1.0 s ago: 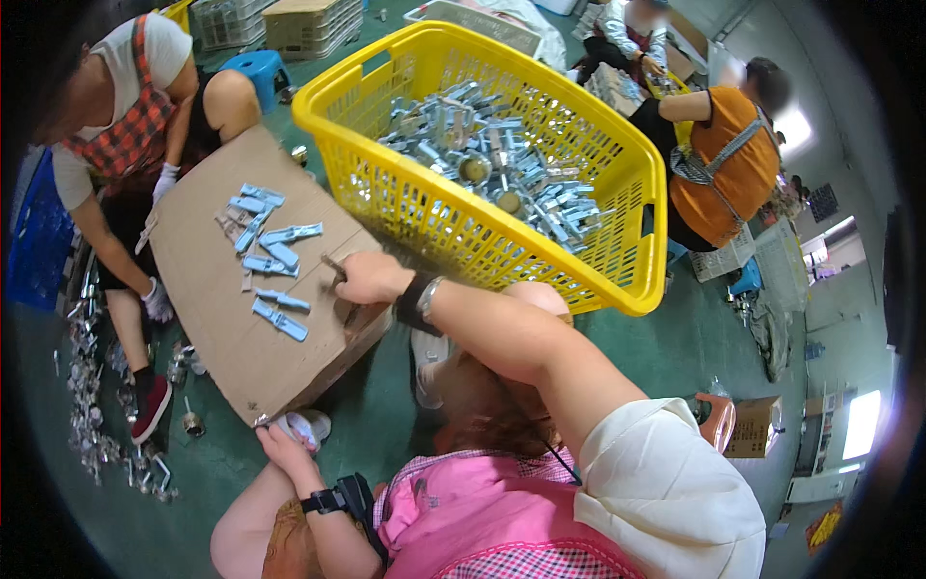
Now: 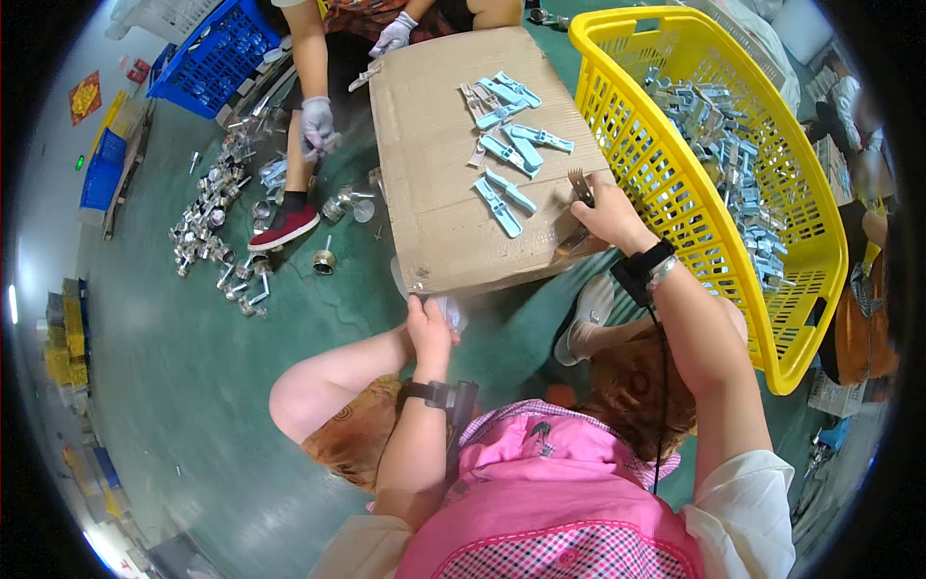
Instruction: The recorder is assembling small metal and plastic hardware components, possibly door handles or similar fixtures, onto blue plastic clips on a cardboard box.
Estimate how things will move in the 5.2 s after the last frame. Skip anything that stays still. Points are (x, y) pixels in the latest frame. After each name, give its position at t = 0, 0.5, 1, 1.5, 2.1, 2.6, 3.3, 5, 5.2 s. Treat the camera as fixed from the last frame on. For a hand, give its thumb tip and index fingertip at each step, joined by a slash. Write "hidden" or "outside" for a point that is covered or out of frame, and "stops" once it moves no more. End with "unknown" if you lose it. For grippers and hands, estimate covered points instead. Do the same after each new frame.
metal pliers: (582, 190) (596, 187) (604, 206) (604, 206) (596, 213) (590, 219) (561, 204) stops
bunch of light blue plastic clips: (509, 149) (509, 149) (510, 141) (506, 129) (499, 110) (490, 109) stops
right hand: (576, 206)/(586, 190) (593, 190)/(605, 164) (503, 241)/(502, 156) (517, 172)/(516, 122) (521, 143)/(527, 96) (587, 227)/(594, 189) (550, 218)/(557, 208) (547, 219)/(556, 211) unknown

